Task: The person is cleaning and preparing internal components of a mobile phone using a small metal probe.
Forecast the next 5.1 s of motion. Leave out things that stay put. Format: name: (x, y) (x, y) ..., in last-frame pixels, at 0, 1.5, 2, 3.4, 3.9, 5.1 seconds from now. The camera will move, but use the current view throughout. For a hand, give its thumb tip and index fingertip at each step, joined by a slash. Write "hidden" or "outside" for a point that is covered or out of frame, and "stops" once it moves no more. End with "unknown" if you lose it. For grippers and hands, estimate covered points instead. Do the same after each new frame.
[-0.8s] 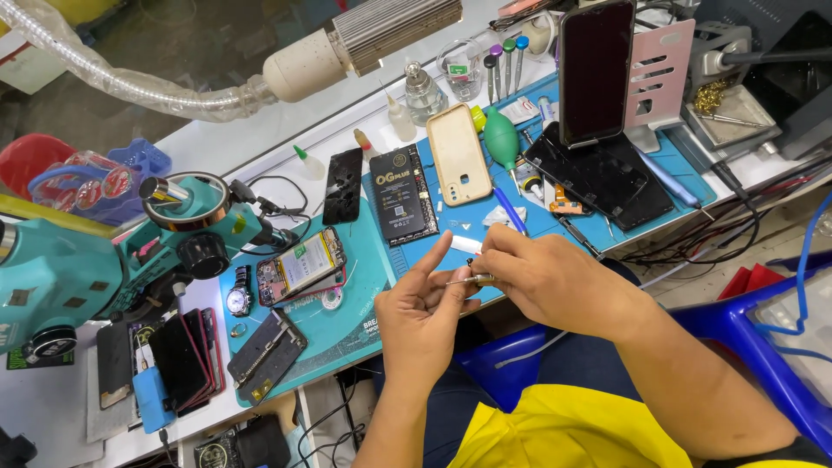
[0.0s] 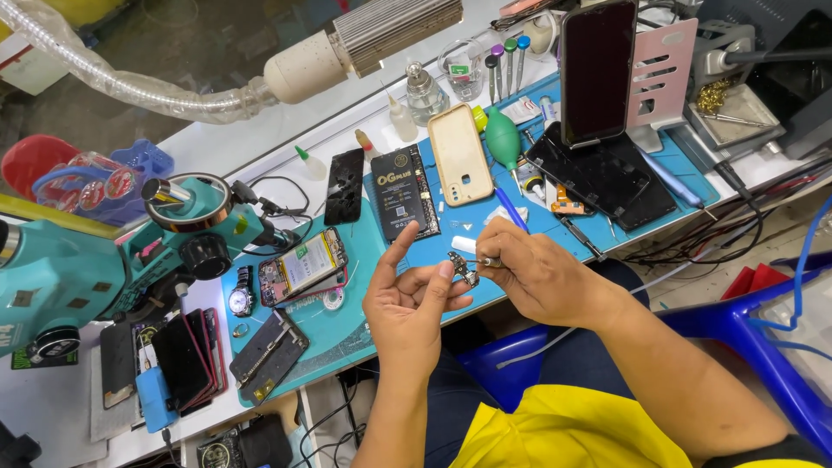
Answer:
small phone circuit board: (463, 268) (419, 250) (423, 108) hidden (416, 281) (431, 276)
small metal probe: (489, 263) (496, 246) (508, 234) (332, 243) (368, 227) (462, 270)
left hand: (447, 268)/(414, 228) (407, 251)/(403, 235) (412, 126)/(412, 116) (419, 295)/(426, 290) (411, 292)/(418, 283) (418, 287)/(411, 278)
right hand: (485, 263)/(484, 269) (488, 258)/(482, 264) (497, 246)/(492, 247) (335, 248)/(336, 245) (369, 236)/(365, 233) (450, 274)/(441, 265)

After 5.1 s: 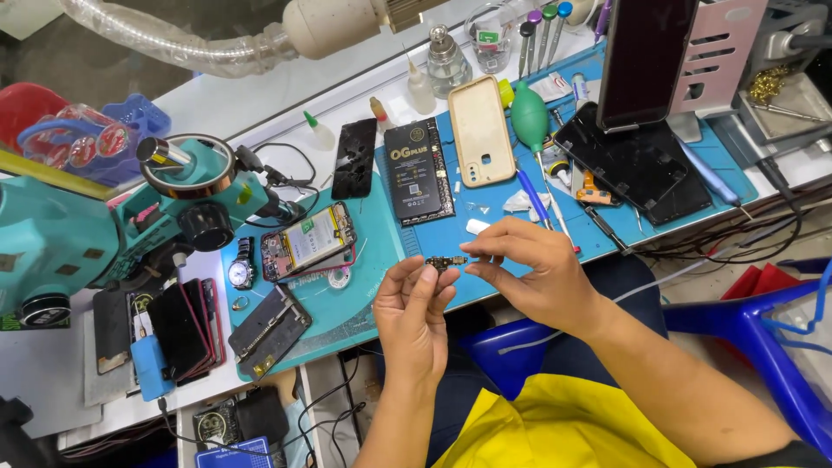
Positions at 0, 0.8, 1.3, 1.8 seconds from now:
small metal probe: (482, 259) (480, 267) (479, 276) (478, 277)
left hand: (430, 272)/(423, 262) (446, 285)/(444, 261) (468, 284)/(444, 241) (459, 279)/(441, 237)
right hand: (468, 261)/(460, 252) (480, 269)/(472, 256) (475, 284)/(474, 273) (479, 285)/(474, 273)

